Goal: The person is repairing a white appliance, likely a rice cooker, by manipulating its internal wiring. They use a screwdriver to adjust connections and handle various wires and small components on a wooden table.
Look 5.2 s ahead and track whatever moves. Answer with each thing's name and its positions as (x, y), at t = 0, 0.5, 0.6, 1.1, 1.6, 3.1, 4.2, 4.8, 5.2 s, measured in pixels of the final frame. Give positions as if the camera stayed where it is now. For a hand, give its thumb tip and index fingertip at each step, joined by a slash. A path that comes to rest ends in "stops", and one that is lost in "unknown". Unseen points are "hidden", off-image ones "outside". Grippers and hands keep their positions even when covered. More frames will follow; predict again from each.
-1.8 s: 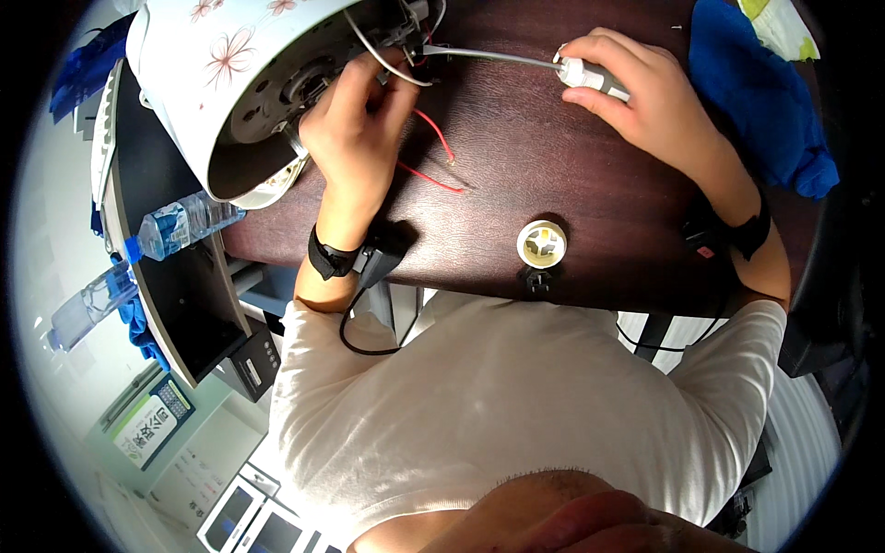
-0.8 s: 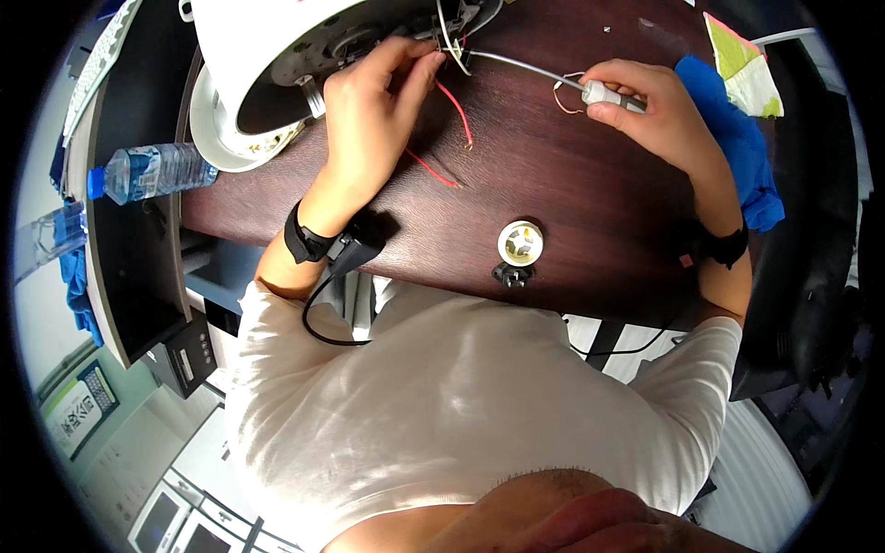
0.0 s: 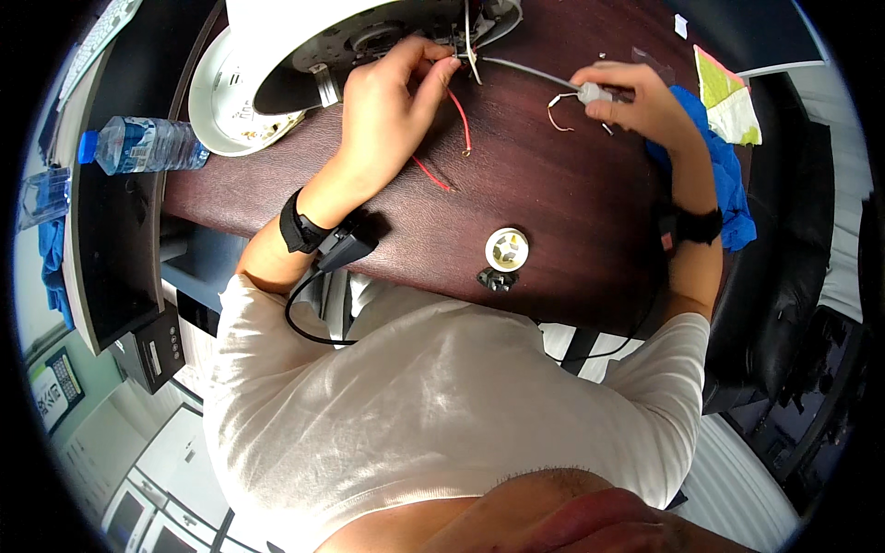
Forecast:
white floral rice cooker: (353, 35) (359, 38) (359, 39) (362, 43) (362, 43) (353, 31) (334, 22) (332, 11) (328, 6)
gray and white screwdriver: (588, 93) (582, 105) (580, 107) (588, 101) (587, 90) (575, 95) stops
left hand: (453, 66)/(442, 60) (450, 63)/(442, 57) (451, 63)/(442, 57) (453, 63)/(442, 59) (457, 64)/(446, 57) (543, 74)/(563, 82) (460, 76)/(465, 45) (463, 67)/(459, 57) (452, 64)/(452, 49)
right hand: (582, 108)/(572, 87) (573, 118)/(572, 92) (571, 121)/(570, 94) (587, 111)/(571, 98) (595, 78)/(568, 90) (577, 85)/(553, 89) (577, 108)/(582, 82) stops

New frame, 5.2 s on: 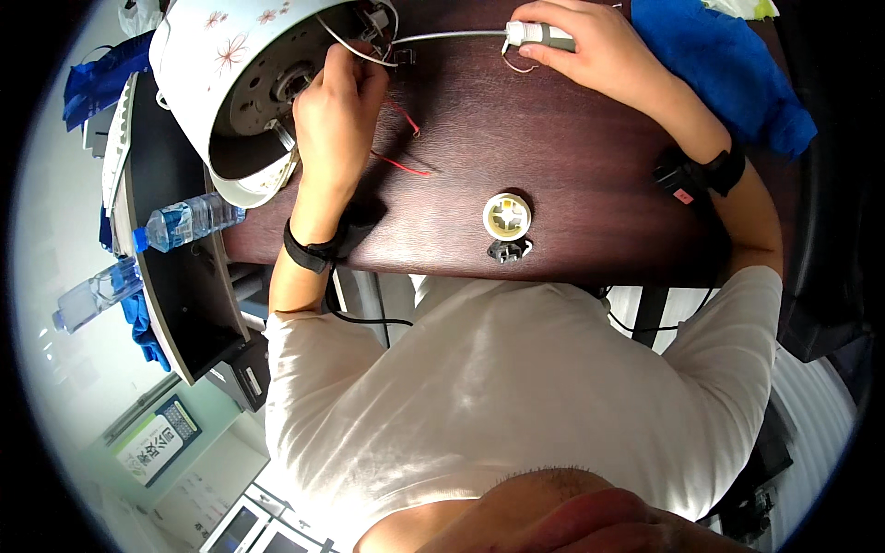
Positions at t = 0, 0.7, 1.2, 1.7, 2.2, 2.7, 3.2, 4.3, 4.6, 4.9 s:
left hand: (374, 66)/(362, 54) (378, 68)/(364, 53) (378, 68)/(364, 54) (378, 67)/(364, 53) (377, 65)/(364, 54) (379, 65)/(363, 52) (379, 64)/(364, 53) (365, 73)/(341, 47) (363, 73)/(353, 62) (363, 70)/(358, 57)

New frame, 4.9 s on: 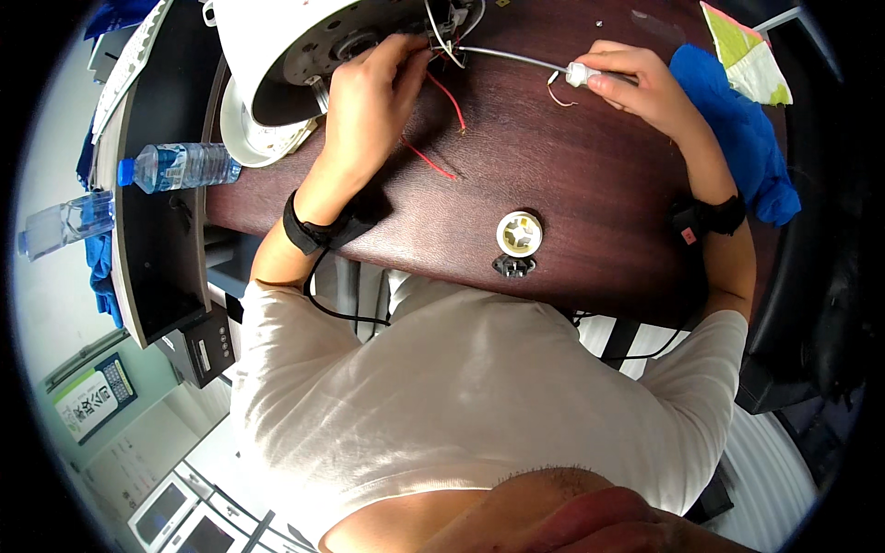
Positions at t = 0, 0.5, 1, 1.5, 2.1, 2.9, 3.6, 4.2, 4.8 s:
white floral rice cooker: (332, 41) (335, 45) (344, 48) (351, 58) (352, 61) (341, 29) stops
gray and white screwdriver: (577, 73) (568, 69) (559, 69) (547, 64) (583, 64) (590, 95) (585, 153) stops
small brass plate: hidden hidden hidden (471, 50) (583, 57) (583, 57) (594, 48) (603, 41) (514, 124)
left hand: (424, 58)/(423, 44) (426, 59)/(424, 47) (428, 63)/(427, 53) (436, 64)/(437, 53) (449, 78)/(452, 65) (454, 86)/(449, 80) (455, 92)/(451, 88) (451, 95)/(446, 90) (490, 147)/(493, 118)
right hand: (588, 82)/(575, 73) (586, 65)/(578, 83) (592, 88)/(590, 72) (595, 71)/(588, 61) (633, 66)/(624, 65) (620, 102)/(621, 89) (594, 60)/(599, 57) (609, 48)/(602, 46) (521, 129)/(517, 121)

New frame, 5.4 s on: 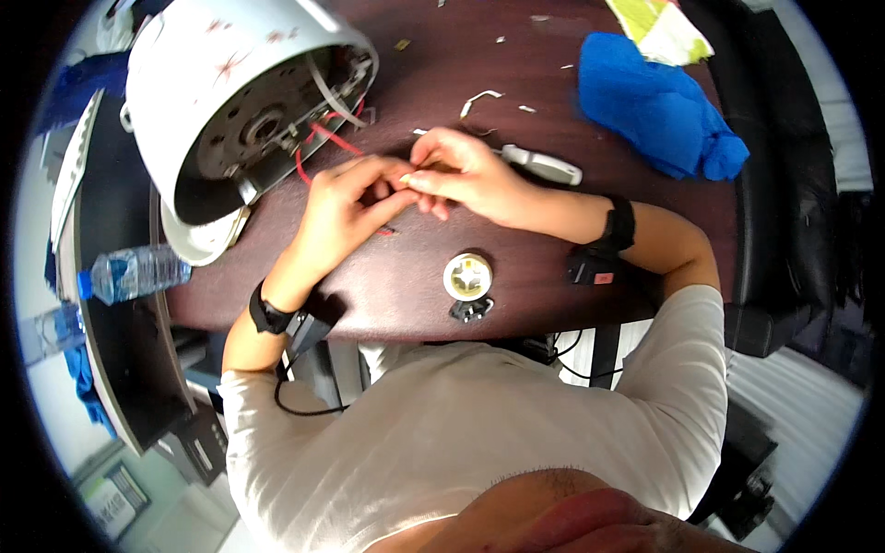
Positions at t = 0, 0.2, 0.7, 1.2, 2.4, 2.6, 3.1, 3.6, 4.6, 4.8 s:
white floral rice cooker: (246, 100) (246, 100) (246, 100) (246, 100) (246, 100) (246, 100) (246, 100) (246, 100) (221, 84) (220, 67)
small brass plate: (405, 178) (411, 182) (423, 190) (444, 150) hidden hidden hidden hidden hidden (547, 135)
left hand: (407, 194)/(403, 174) (409, 193)/(408, 180) (417, 208)/(426, 187) (423, 176)/(413, 164) (404, 169)/(390, 158) (420, 177)/(416, 151) (361, 163)/(363, 146) (321, 210)/(354, 173) (111, 53)/(131, 35) (123, 6)/(145, 20)
right hand: (412, 177)/(412, 167) (417, 183)/(407, 166) (425, 197)/(423, 201) (450, 150)/(444, 154) (570, 108)/(577, 101) (570, 105)/(582, 95) (594, 143)/(598, 139) (580, 158)/(584, 153) outside outside

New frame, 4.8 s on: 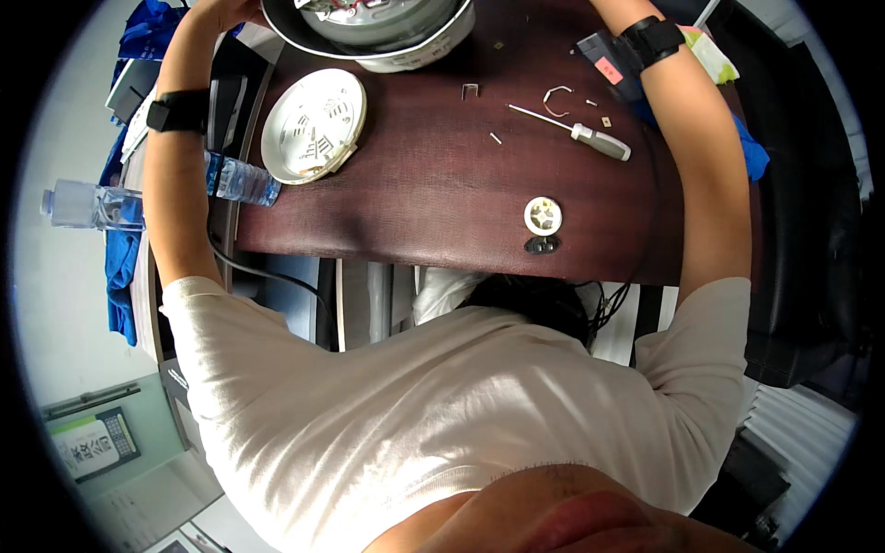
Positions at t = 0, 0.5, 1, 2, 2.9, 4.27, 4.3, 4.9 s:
white floral rice cooker: (371, 22) (412, 19) (411, 27) (451, 9) (466, 17) stops
small white ceramic pin: (592, 104) (592, 104) (592, 104) (592, 104) (592, 104) (583, 73) (573, 53) outside
right hand: outside outside outside (507, 5)/(531, 63) (612, 113)/(613, 97) (586, 73)/(586, 72) (581, 61)/(580, 59) outside

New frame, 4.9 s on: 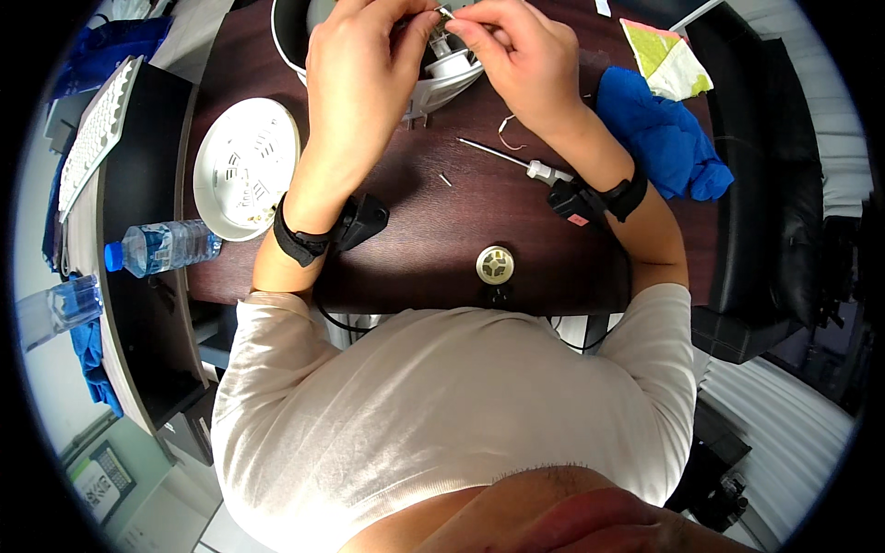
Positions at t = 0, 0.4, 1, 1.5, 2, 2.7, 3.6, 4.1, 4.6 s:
white floral rice cooker: (408, 55) (408, 55) (408, 55) (408, 55) (408, 55) (408, 55) (447, 22) outside outside
small white ceramic pin: (445, 12) (451, 12) (539, 83) (577, 124) hidden hidden hidden hidden hidden
small silver screw: hidden hidden (586, 95) (586, 91) (457, 14) hidden hidden hidden hidden
left hand: (435, 19)/(429, 4) (435, 17)/(427, 5) (439, 16)/(430, 1) (439, 17)/(433, 2) (437, 16)/(428, 4) (438, 19)/(432, 8) (482, 65)/(494, 59) (466, 71)/(488, 67) (438, 34)/(460, 42)
right hand: (448, 32)/(463, 18) (452, 29)/(469, 14) (586, 126)/(590, 125) (588, 93)/(589, 86) (473, 14)/(487, 13) (542, 32)/(550, 36) (528, 55)/(509, 43) (582, 25)/outside outside

